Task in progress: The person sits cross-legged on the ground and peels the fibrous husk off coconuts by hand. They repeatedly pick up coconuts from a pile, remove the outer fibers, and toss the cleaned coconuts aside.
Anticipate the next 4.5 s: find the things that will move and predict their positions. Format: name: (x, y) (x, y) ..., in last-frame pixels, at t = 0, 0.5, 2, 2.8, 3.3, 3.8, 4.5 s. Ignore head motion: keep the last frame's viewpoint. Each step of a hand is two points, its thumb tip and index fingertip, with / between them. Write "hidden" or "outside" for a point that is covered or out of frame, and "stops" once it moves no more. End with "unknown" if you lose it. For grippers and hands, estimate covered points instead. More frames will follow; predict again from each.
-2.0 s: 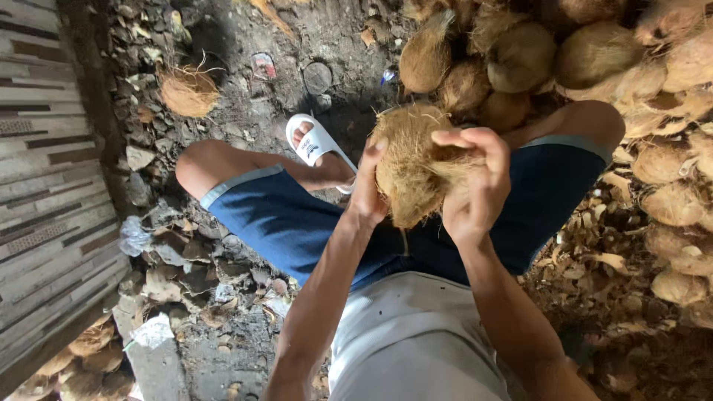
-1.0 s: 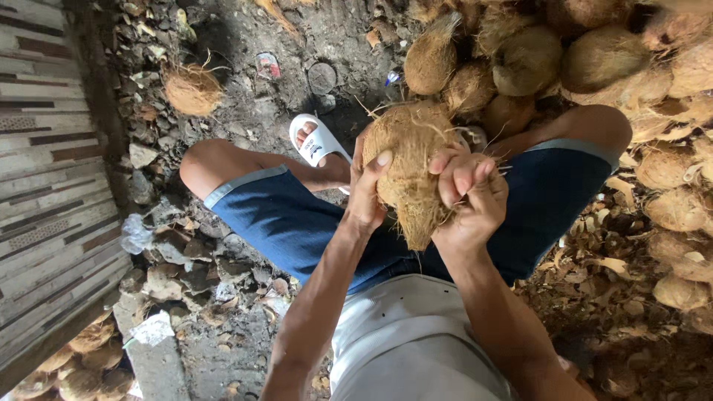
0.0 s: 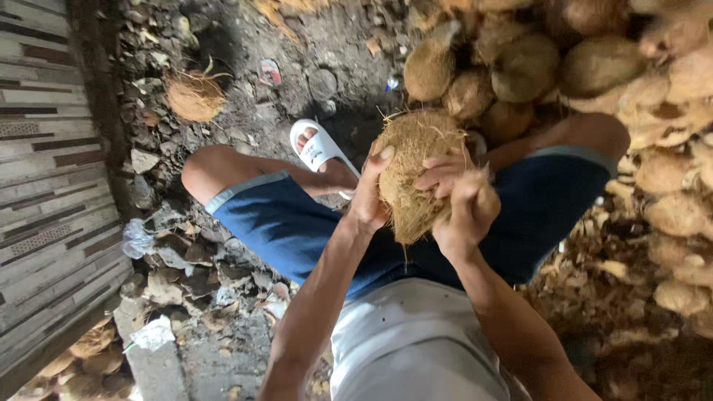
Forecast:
brown fibrous coconut: (420, 167) (426, 165) (419, 166) (416, 176) (415, 166) (410, 155) (407, 175)
clump of coconut husk fibers: hidden (490, 191) (467, 177) (456, 177) (470, 170) (475, 152) hidden
left hand: (397, 144)/(405, 130) (412, 147)/(394, 123) (405, 142)/(394, 120) (411, 140)/(384, 131) (404, 144)/(376, 126) (394, 141)/(358, 131) (387, 141)/(397, 136)
right hand: (475, 197)/(431, 194) (507, 189)/(467, 222) (467, 177)/(447, 203) (466, 184)/(436, 207) (481, 169)/(449, 193) (473, 163)/(448, 180) (446, 198)/(421, 229)

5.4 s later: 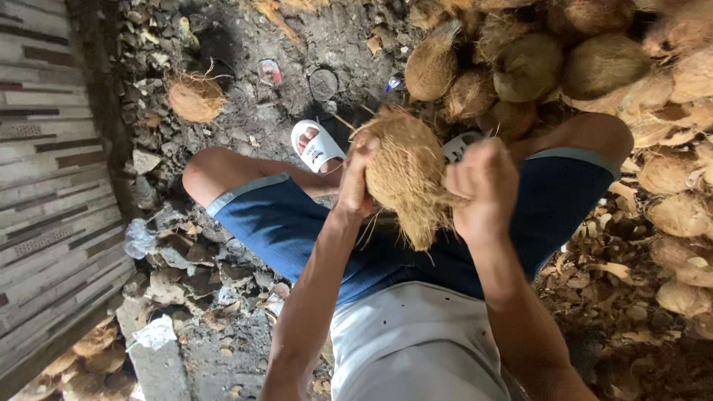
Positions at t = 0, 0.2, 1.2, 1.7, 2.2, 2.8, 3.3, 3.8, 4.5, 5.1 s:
brown fibrous coconut: (405, 169) (410, 179) (392, 172) (402, 164) (392, 157) (388, 164) (381, 154) (361, 140) (371, 141) (378, 156)
clump of coconut husk fibers: hidden hidden (438, 217) (450, 198) (457, 178) (445, 184) (451, 182) (499, 155) (411, 88) (342, 26)
left hand: (380, 140)/(379, 126) (382, 139)/(403, 143) (368, 137)/(380, 138) (375, 139)/(366, 115) (322, 143)/(358, 126) (361, 149)/(344, 146) (342, 136)/(348, 132) (320, 123)/(321, 119) (341, 121)/(328, 134) (362, 146)/(343, 162)
right hand: (496, 153)/(474, 169) (515, 146)/(496, 175) (422, 191)/(434, 218) (441, 184)/(449, 205) (433, 163)/(449, 192) (432, 177)/(447, 194) (453, 163)/(451, 187) (504, 138)/(495, 139) (405, 65)/(404, 71) (327, 5)/outside

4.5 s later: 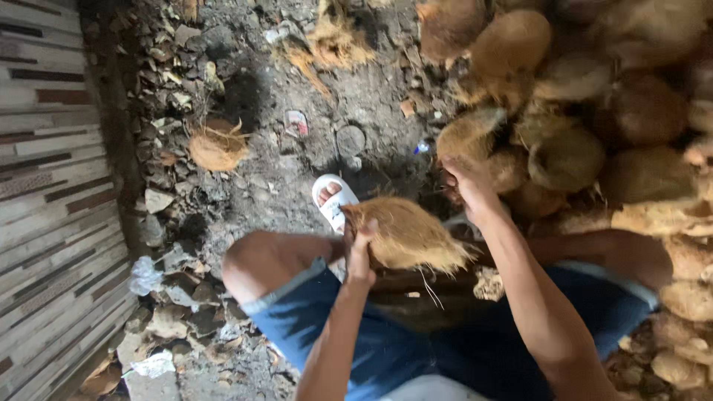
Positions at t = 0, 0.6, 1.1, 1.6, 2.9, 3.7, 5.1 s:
brown fibrous coconut: (403, 233) (407, 241) (409, 239) (411, 237) (431, 287) (463, 340) (462, 337)
clump of coconut husk fibers: (450, 184) (381, 98) (338, 45) stops
left hand: (376, 218)/(355, 211) (393, 235)/(367, 236) unknown
right hand: (447, 162)/(445, 166) (365, 74)/(383, 51) (323, 72)/(356, 37) (326, 87)/(359, 28) (456, 303)/(464, 252) (512, 343)/(513, 297) (519, 320)/(515, 332)

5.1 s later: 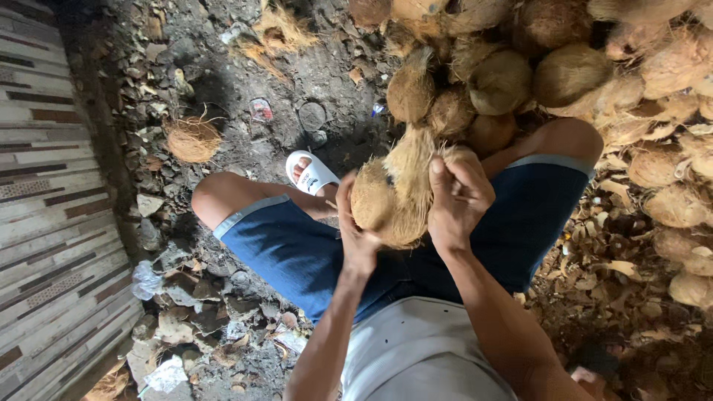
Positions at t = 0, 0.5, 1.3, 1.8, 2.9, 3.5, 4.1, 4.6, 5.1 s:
brown fibrous coconut: (393, 198) (391, 203) (390, 197) (387, 196) (379, 194) (375, 184) (380, 199) (378, 191) (380, 192)
left hand: (373, 244)/(354, 176) (379, 221)/(366, 172) (398, 227)/(356, 172) (402, 223)/(356, 177) (380, 210)/(352, 166) (394, 210)/(336, 169) (330, 160)/(383, 180) (342, 174)/(365, 173) (343, 178)/(365, 177)
right hand: (436, 169)/(438, 185) (433, 180)/(425, 161) (453, 164)/(436, 175) (430, 173)/(435, 166) (408, 198)/(416, 177) (394, 157)/(426, 179) (391, 227)/(406, 223) (406, 207)/(402, 201) (421, 179)/(423, 207)

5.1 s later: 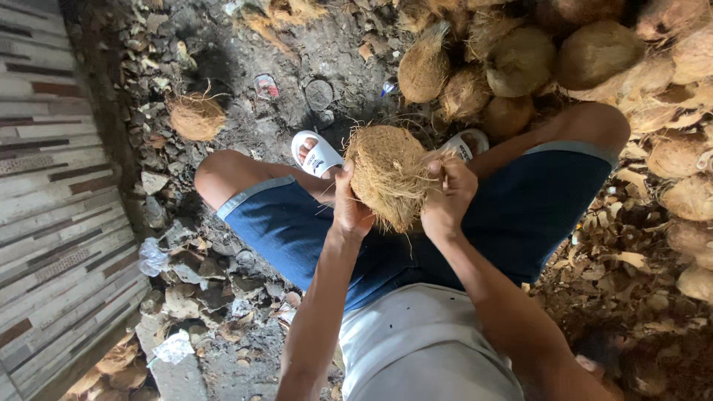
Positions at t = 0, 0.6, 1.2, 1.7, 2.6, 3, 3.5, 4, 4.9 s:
brown fibrous coconut: (388, 175) (383, 174) (387, 180) (383, 178) (390, 182) (399, 184) (396, 180) (387, 182) (368, 192)
tuft of coconut husk fibers: (437, 169) (420, 180) (447, 149) (445, 159) (441, 179) (451, 161) (463, 140) (507, 126) (537, 58)
left hand: (350, 159)/(372, 158) (345, 157)/(371, 154) (354, 165)/(379, 161) (351, 157)/(383, 156) (358, 158)/(385, 157) (372, 160)/(401, 160) (364, 159)/(391, 158) (351, 159)/(387, 157) (334, 178)/(369, 165)
right hand: (432, 161)/(432, 191) (402, 187)/(405, 185) (429, 158)/(423, 189) (396, 214)/(397, 178) (410, 177)/(403, 184) (445, 158)/(411, 181) (463, 145)/(449, 161) (508, 135)/(497, 149) (564, 59)/(530, 82)

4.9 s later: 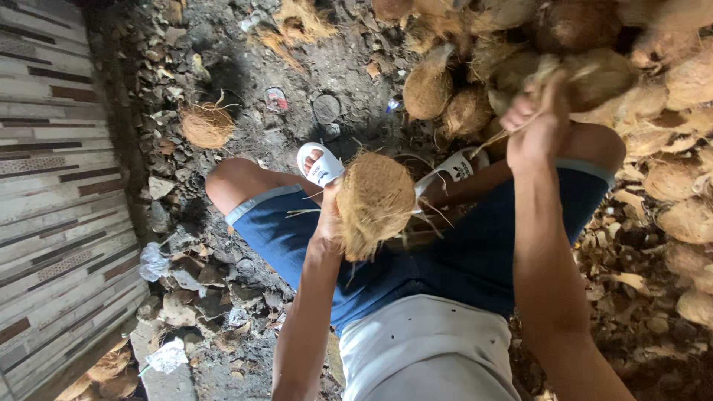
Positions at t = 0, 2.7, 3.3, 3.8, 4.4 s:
brown fibrous coconut: (374, 200) hidden (367, 159) (386, 195) (404, 216)
tuft of coconut husk fibers: (540, 80) (297, 7) (297, 7) (297, 7) hidden
right hand: (566, 82)/(533, 102) (334, 48)/(345, 31) (420, 158)/(390, 130) (427, 246)/(411, 191) (409, 227)/(415, 232)

